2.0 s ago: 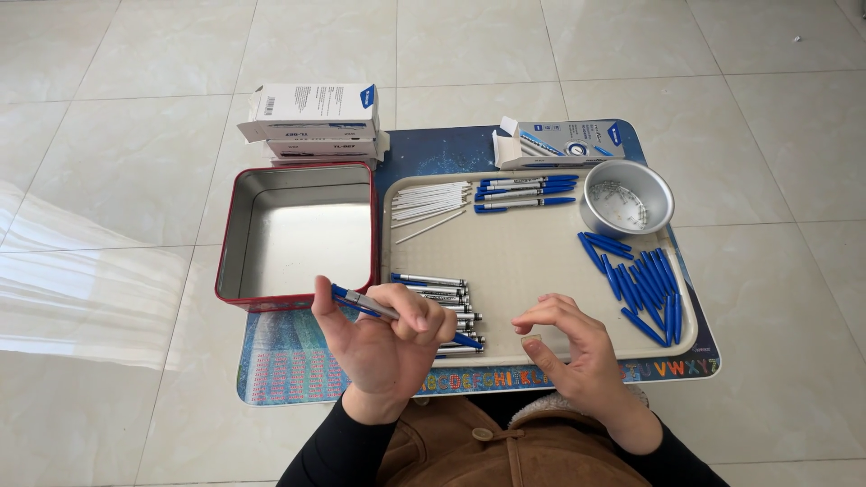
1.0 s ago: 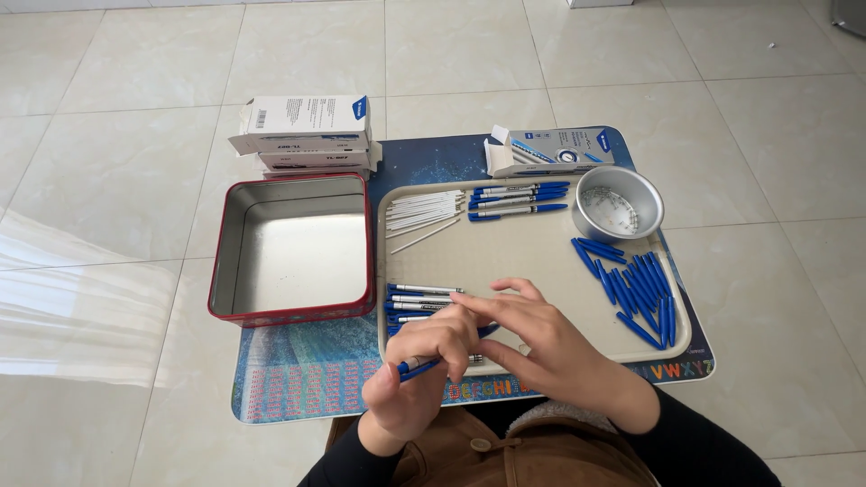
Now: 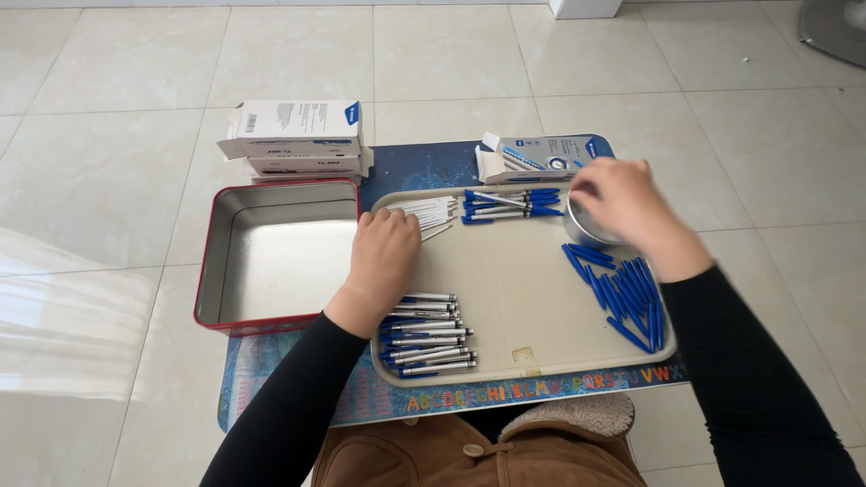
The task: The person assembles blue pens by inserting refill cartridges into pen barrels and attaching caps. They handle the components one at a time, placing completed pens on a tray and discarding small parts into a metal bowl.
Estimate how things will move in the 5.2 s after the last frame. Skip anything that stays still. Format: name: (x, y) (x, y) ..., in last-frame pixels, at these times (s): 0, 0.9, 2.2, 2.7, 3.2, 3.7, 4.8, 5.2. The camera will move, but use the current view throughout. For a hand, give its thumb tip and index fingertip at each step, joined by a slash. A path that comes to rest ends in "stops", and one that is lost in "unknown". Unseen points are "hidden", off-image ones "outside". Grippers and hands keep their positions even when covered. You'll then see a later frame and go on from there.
white ink refill: (430, 235) (429, 240) (570, 339) (572, 337) (534, 330) (537, 336) stops
blue pen grip section: hidden hidden hidden hidden hidden (628, 335) (583, 336) (557, 340)
small metal spring: hidden hidden (601, 295) (596, 307) (544, 311) (546, 317) (551, 333) hidden
left hand: (402, 247)/(406, 230) (401, 249)/(400, 249) (539, 378)/(534, 369) (541, 375)/(538, 367) (522, 357)/(516, 365) (525, 361)/(517, 369) (506, 331)/(498, 339) (492, 327)/(501, 338)
right hand: (574, 194)/(572, 192) (599, 216)/(598, 205) (594, 306)/(592, 309) (581, 322)/(582, 324) (616, 308)/(625, 297) (618, 343)/(627, 336) (583, 343)/(574, 330) (556, 348)/(551, 337)

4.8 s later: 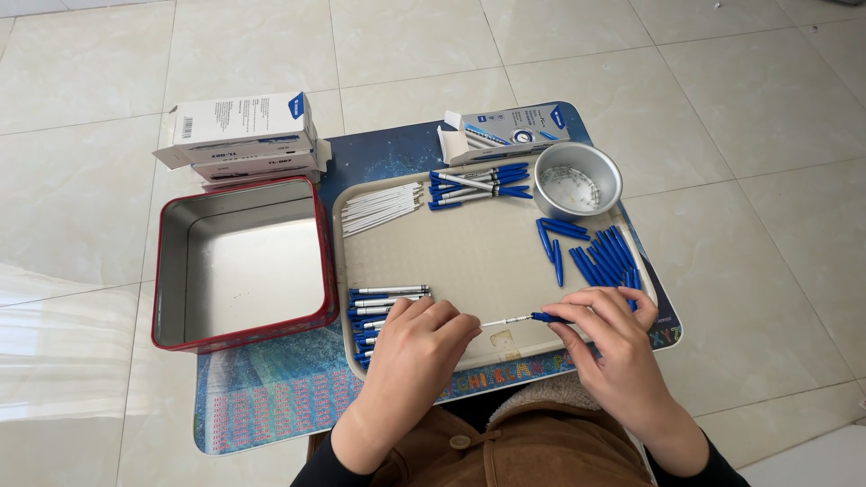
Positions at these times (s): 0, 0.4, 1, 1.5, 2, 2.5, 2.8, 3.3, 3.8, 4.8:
white ink refill: (494, 322) (498, 326) (470, 264) (461, 275) (457, 281) (458, 281) (455, 287) hidden hidden hidden
blue pen grip section: (552, 318) (528, 324) (497, 273) (494, 279) (490, 280) (491, 280) (483, 287) (484, 297) (492, 289) (481, 295)
white pen barrel with blue clip: (390, 289) (390, 289) (397, 289) (394, 262) (397, 280) (392, 282) (415, 286) (435, 299) stops
left hand: (473, 322)/(465, 331) (457, 321)/(467, 331) (381, 283)/(386, 282) (381, 272)/(390, 261) (380, 287)/(394, 277) (379, 289)/(392, 277) (406, 291)/(414, 284) (435, 297)/(441, 296) stops
right hand: (552, 326)/(542, 313) (527, 332)/(521, 322) (497, 281)/(489, 269) (489, 284)/(482, 275) (487, 285)/(478, 276) (489, 285)/(480, 276) (480, 292)/(471, 283) (484, 297)/(472, 290) (498, 291)/(483, 287) (486, 290)/(483, 305)

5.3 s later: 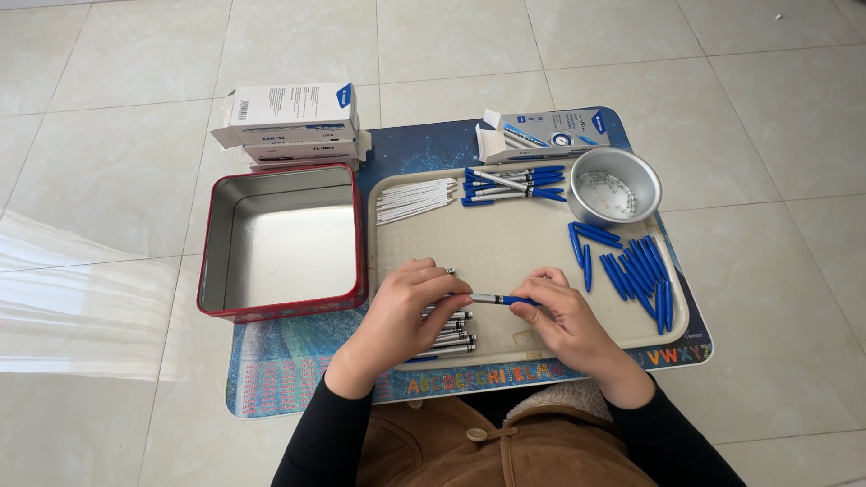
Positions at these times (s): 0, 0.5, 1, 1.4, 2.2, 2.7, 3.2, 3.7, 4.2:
blue pen grip section: (522, 300) (517, 315) (459, 323) (455, 324) (450, 322) (438, 321) hidden hidden hidden
white pen barrel with blue clip: (472, 298) (454, 290) (387, 284) (381, 286) (372, 282) (357, 291) (402, 280) (501, 168) (479, 177)
left hand: (469, 294)/(471, 298) (392, 260)/(484, 272) (339, 256)/(403, 258) (331, 262)/(400, 258) (319, 261)/(407, 234) (298, 274)/(396, 236) (355, 312)/(354, 220) (370, 278)/(330, 220) (383, 272)/(361, 224)
right hand: (513, 304)/(502, 312) (498, 321)/(490, 311) (520, 314)/(496, 290) (521, 314)/(495, 290) (516, 312)/(492, 295) (501, 297)/(481, 288) (438, 305)/(425, 303) (541, 167)/(537, 165) (514, 186)/(515, 179)

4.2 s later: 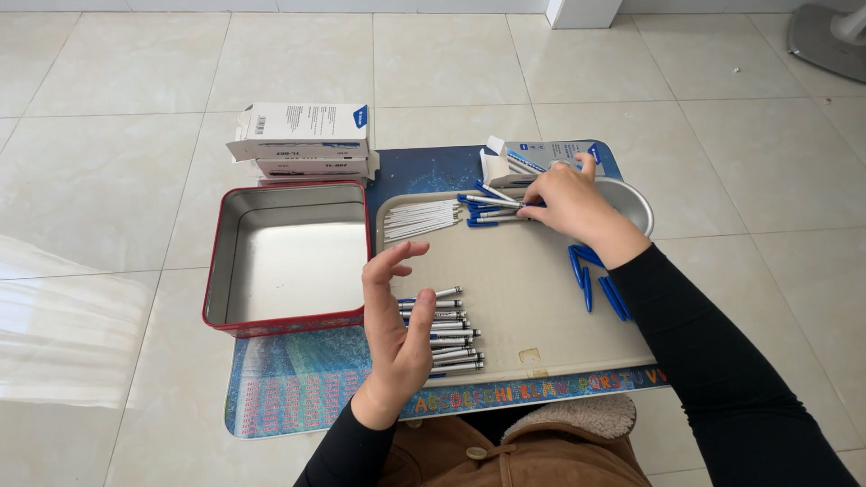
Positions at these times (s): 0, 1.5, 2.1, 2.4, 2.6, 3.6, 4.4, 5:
white ink refill: hidden hidden (447, 233) (454, 253) (455, 246) (566, 270) (564, 271) (556, 256)
blue pen grip section: (587, 289) (587, 289) (587, 289) (587, 289) (587, 289) hidden hidden (612, 285)
left hand: (425, 289)/(407, 242) (409, 251)/(415, 234) (414, 252)/(418, 241) (425, 262)/(426, 263) (431, 268)/(431, 268) (540, 302)/(547, 290) (537, 296)/(548, 290) (531, 284)/(541, 278)
right hand: (526, 211)/(527, 205) (596, 199)/(594, 196) (600, 219)/(597, 208) (605, 222)/(601, 215) (637, 211)/(629, 200) (594, 239)/(587, 231) (578, 257)/(572, 239) (603, 300)/(616, 286)

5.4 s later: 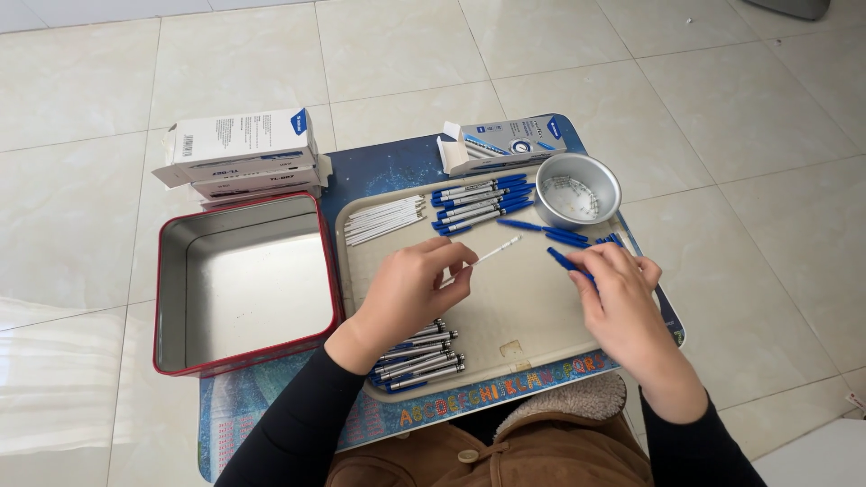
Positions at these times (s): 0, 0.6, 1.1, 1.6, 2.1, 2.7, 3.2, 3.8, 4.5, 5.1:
white ink refill: (487, 256) (495, 273) (486, 263) (477, 253) (476, 254) (471, 260) (467, 261) hidden hidden hidden
blue pen grip section: (566, 262) (550, 275) (502, 278) (507, 257) (505, 255) (500, 258) (497, 260) (497, 286) (497, 281) (487, 288)
white pen barrel with blue clip: hidden hidden hidden (423, 291) (413, 252) (417, 258) (424, 264) (451, 283) (450, 280) (464, 287)
small metal spring: (511, 242) (520, 269) hidden hidden hidden hidden hidden hidden hidden hidden
left hand: (465, 271)/(473, 268) (466, 273)/(469, 283) (498, 291)/(500, 231) (418, 300)/(417, 289) (416, 257)/(417, 252) (420, 262)/(423, 256) (426, 266)/(431, 261) (467, 283)/(467, 283) (464, 279)/(463, 281) (462, 277)/(457, 285)
right hand: (574, 273)/(568, 259) (561, 282)/(552, 272) (505, 286)/(495, 275) (507, 264)/(500, 253) (514, 261)/(505, 248) (512, 263)/(502, 252) (508, 265)/(500, 255) (506, 280)/(493, 271) (490, 289)/(489, 283) (491, 286)/(489, 298)

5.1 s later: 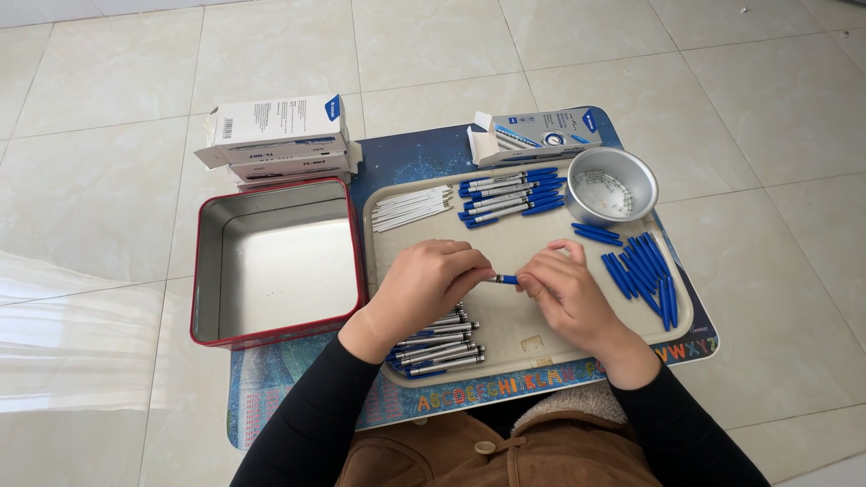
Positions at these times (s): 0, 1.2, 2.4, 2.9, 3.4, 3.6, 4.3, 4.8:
blue pen grip section: (513, 280) (529, 284) (414, 276) (415, 270) hidden hidden hidden hidden
white pen barrel with blue clip: (490, 277) (503, 246) (359, 227) (357, 229) (413, 224) (495, 183) hidden hidden
left hand: (489, 267)/(483, 275) (496, 258)/(436, 174) (310, 192)/(409, 214) (286, 201)/(408, 225) (307, 213)/(404, 145) (294, 201)/(363, 132) (406, 217)/(403, 201) (413, 241)/(414, 233)
right hand: (518, 278)/(514, 290) (521, 285)/(505, 295) (498, 293)/(495, 287) (496, 287)/(491, 281) (465, 240)/(452, 229) (539, 188)/(525, 181) (569, 176)/(564, 170) (601, 190)/(595, 183)

